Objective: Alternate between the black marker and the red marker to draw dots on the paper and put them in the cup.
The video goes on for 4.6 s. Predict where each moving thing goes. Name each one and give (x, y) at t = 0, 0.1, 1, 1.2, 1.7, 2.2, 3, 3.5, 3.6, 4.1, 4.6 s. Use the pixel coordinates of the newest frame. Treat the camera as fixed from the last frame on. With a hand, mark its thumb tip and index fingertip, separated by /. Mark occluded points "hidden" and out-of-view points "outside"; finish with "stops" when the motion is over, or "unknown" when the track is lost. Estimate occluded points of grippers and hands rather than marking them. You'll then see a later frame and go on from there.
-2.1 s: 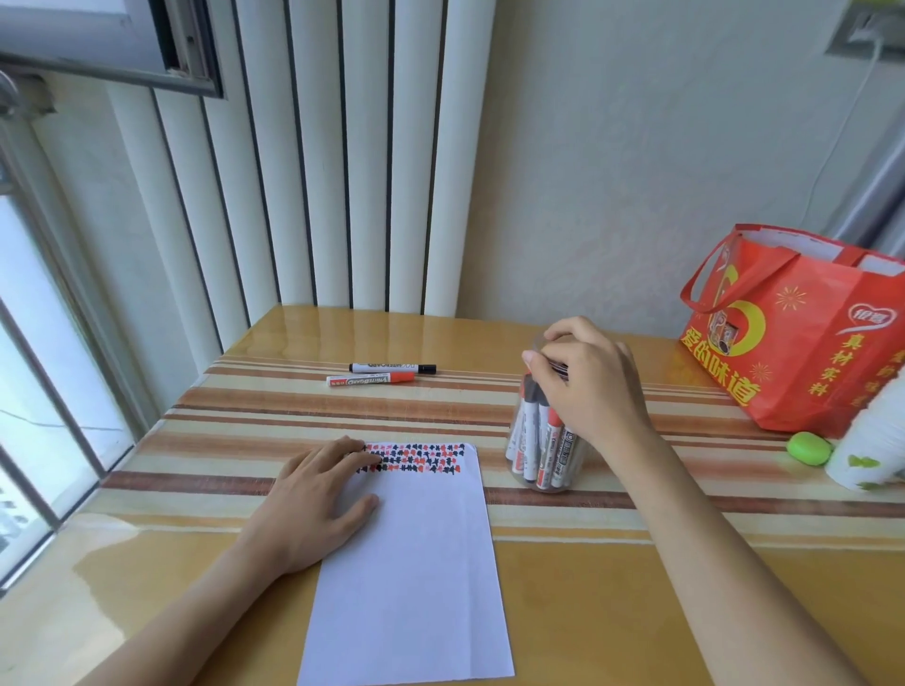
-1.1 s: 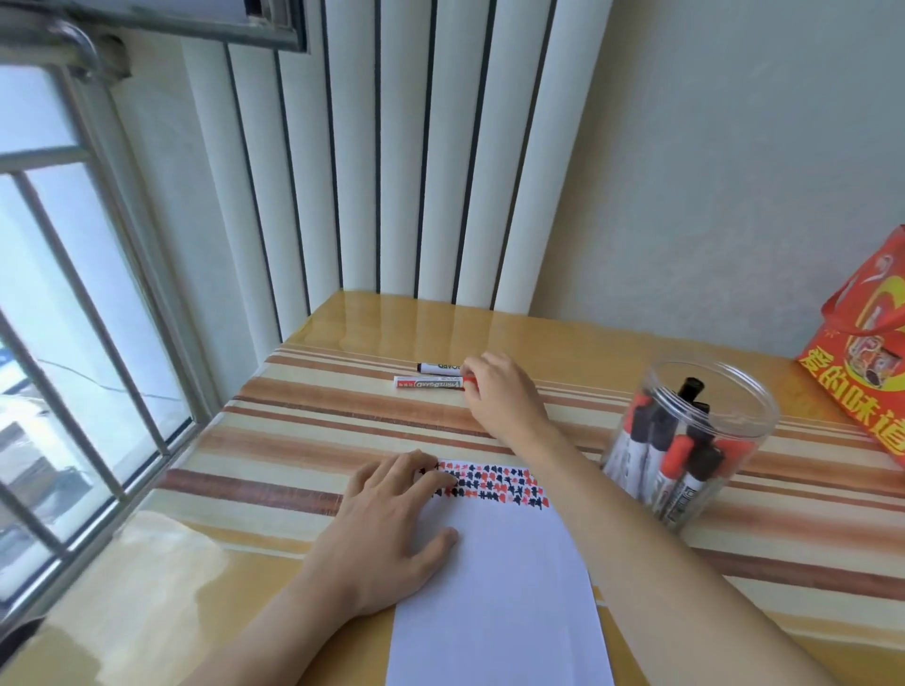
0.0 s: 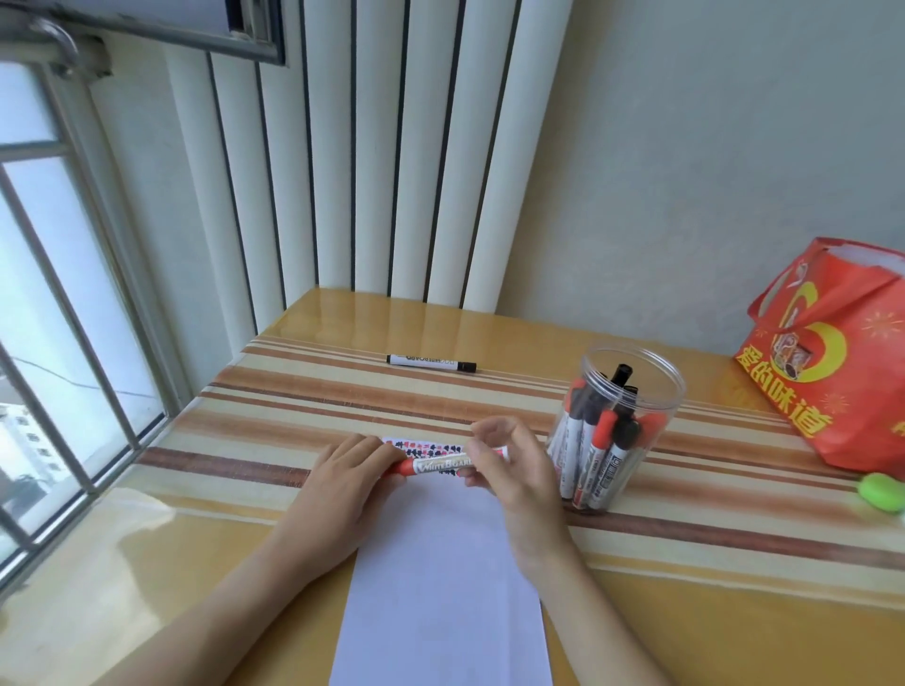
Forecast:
red marker: (447, 461) (448, 467) (423, 494) (422, 493) (489, 446) (524, 454) (535, 465) (529, 464) (521, 463) stops
red marker cap: (403, 467) (404, 467) (404, 491) (408, 488) (398, 490) (390, 497) (377, 500) stops
left hand: (399, 471)/(402, 469) (400, 469)/(401, 469) (404, 474)/(397, 491) (404, 473)/(397, 488) (410, 498)/(412, 463) (401, 501)/(414, 455) (392, 509)/(409, 438) (414, 510)/(418, 464) stops
right hand: (471, 445)/(471, 442) (470, 457)/(468, 458) (404, 499)/(420, 494) (404, 501)/(421, 494) (497, 445)/(469, 425) (487, 453)/(482, 436) (490, 461)/(501, 466) (483, 460)/(499, 467) (478, 460)/(495, 471) (480, 463)/(499, 477) (480, 465)/(496, 478)

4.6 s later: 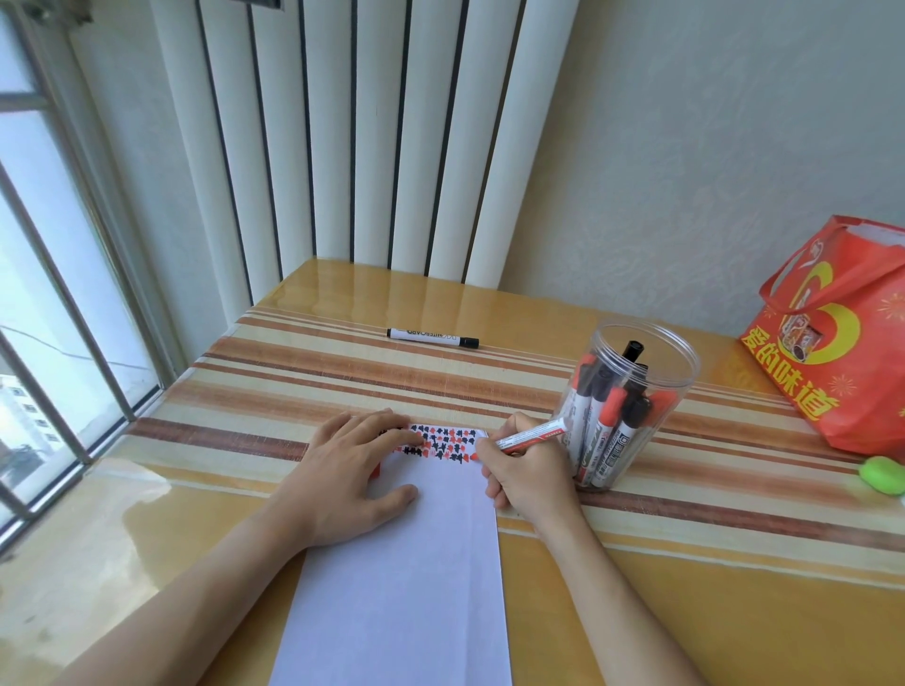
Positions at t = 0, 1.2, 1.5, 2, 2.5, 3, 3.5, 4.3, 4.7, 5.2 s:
red marker: (523, 438) (527, 440) (513, 446) (478, 453) (467, 451) (449, 449) (441, 454) (510, 382) (674, 326) hidden
red marker cap: (375, 471) (373, 471) (379, 460) (404, 453) (402, 460) (397, 445) (404, 453) (479, 415) (649, 370) hidden
left hand: (413, 485)/(423, 436) (397, 481)/(414, 443) (378, 471)/(390, 452) (404, 461)/(407, 441) (410, 466)/(417, 446) (405, 446)/(405, 441) (404, 452)/(388, 467) (396, 443)/(397, 409) (387, 472)/(411, 441) (397, 466)/(410, 439)
right hand: (483, 441)/(499, 455) (486, 438)/(503, 451) (469, 440)/(480, 440) (432, 451)/(451, 450) (448, 439)/(433, 446) (460, 432)/(454, 436) (437, 459)/(445, 451) (521, 360)/(533, 348) (690, 294)/(691, 269) (632, 321)/(631, 378)

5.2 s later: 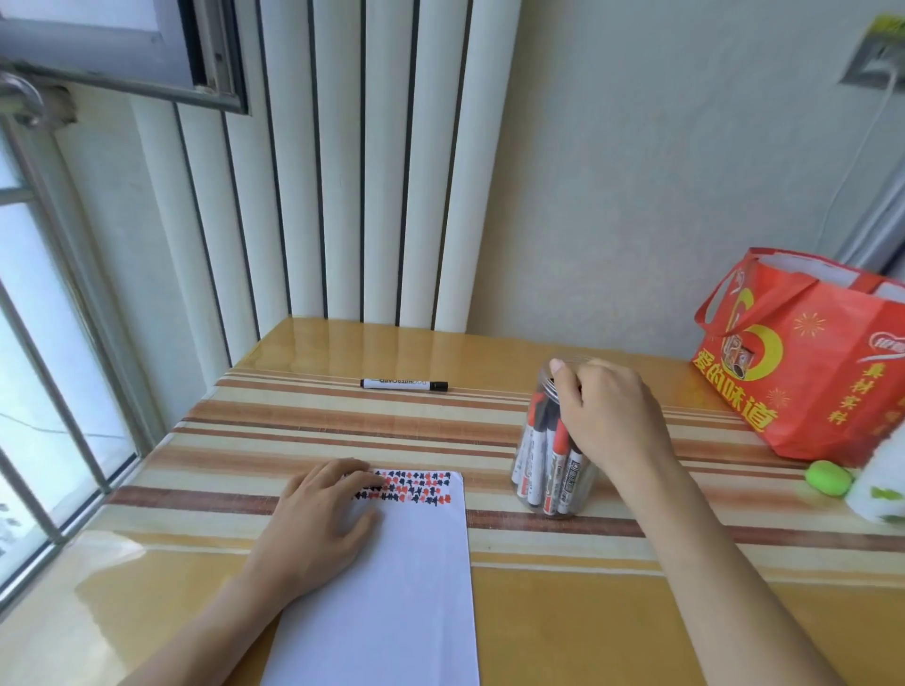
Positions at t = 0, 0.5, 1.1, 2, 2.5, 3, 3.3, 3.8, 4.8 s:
black marker: (404, 385) (400, 383) (402, 402) (422, 495) (395, 507) (414, 502) (425, 498) (460, 489) (504, 465)
black marker cap: (438, 386) hidden hidden (369, 490) (378, 504) (375, 508) (372, 491) (381, 471) (356, 497)
left hand: (371, 510)/(384, 483) (370, 508)/(384, 482) (366, 505)/(382, 482) (367, 483)/(363, 501) (367, 498)/(363, 520) (360, 502)/(360, 521) (365, 490)/(367, 501) (377, 511)/(382, 463) (372, 504)/(381, 476)
right hand: (568, 358)/(575, 408) (423, 394)/(412, 381) (427, 399)/(420, 397) (440, 488)/(438, 492) (378, 513)/(398, 518) (376, 514)/(396, 519) (398, 500)/(415, 499) (468, 466)/(444, 440) (460, 473)/(474, 483)

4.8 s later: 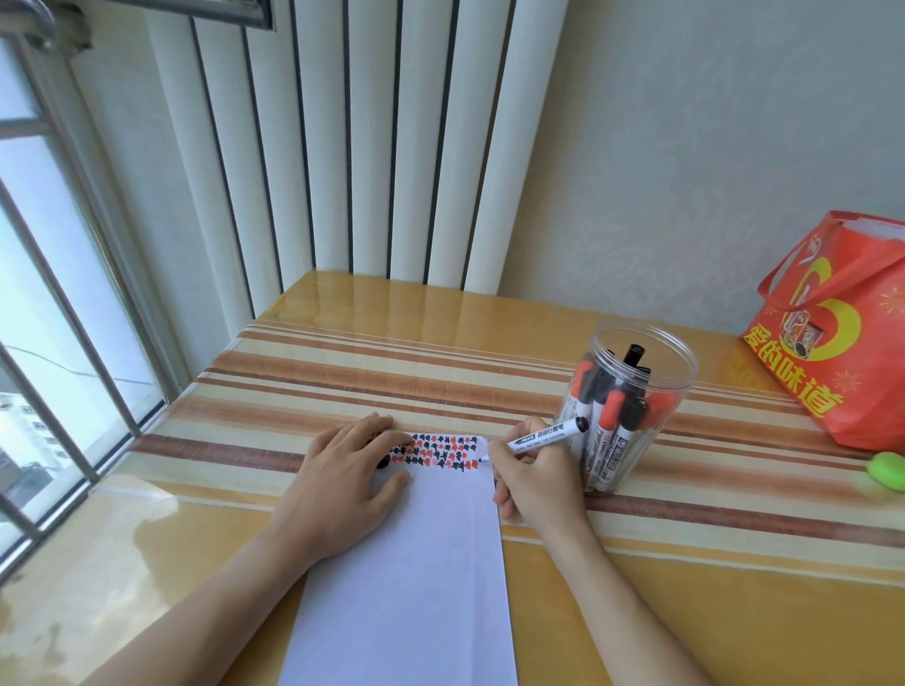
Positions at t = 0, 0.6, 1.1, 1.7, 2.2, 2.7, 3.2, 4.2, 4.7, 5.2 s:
black marker: (542, 437) (538, 438) (542, 438) (539, 439) (538, 439) (480, 467) (466, 461) (449, 469) (447, 465) (675, 287)
black marker cap: (383, 461) (384, 462) (384, 462) (387, 454) (390, 447) (404, 456) (403, 457) (401, 461) (405, 459) (725, 241)
left hand: (400, 469)/(409, 440) (401, 470)/(407, 443) (400, 470)/(408, 444) (384, 463)/(409, 440) (384, 453)/(393, 445) (402, 459)/(415, 452) (403, 461)/(414, 452) (387, 462)/(405, 462) (398, 459)/(413, 452) (403, 481)/(426, 456)
right hand: (493, 442)/(508, 454) (496, 446)/(509, 455) (499, 445)/(512, 453) (498, 446)/(513, 456) (481, 434)/(496, 442) (444, 458)/(444, 458) (462, 445)/(464, 444) (437, 477)/(451, 470) (437, 467)/(447, 464) (663, 301)/(741, 214)

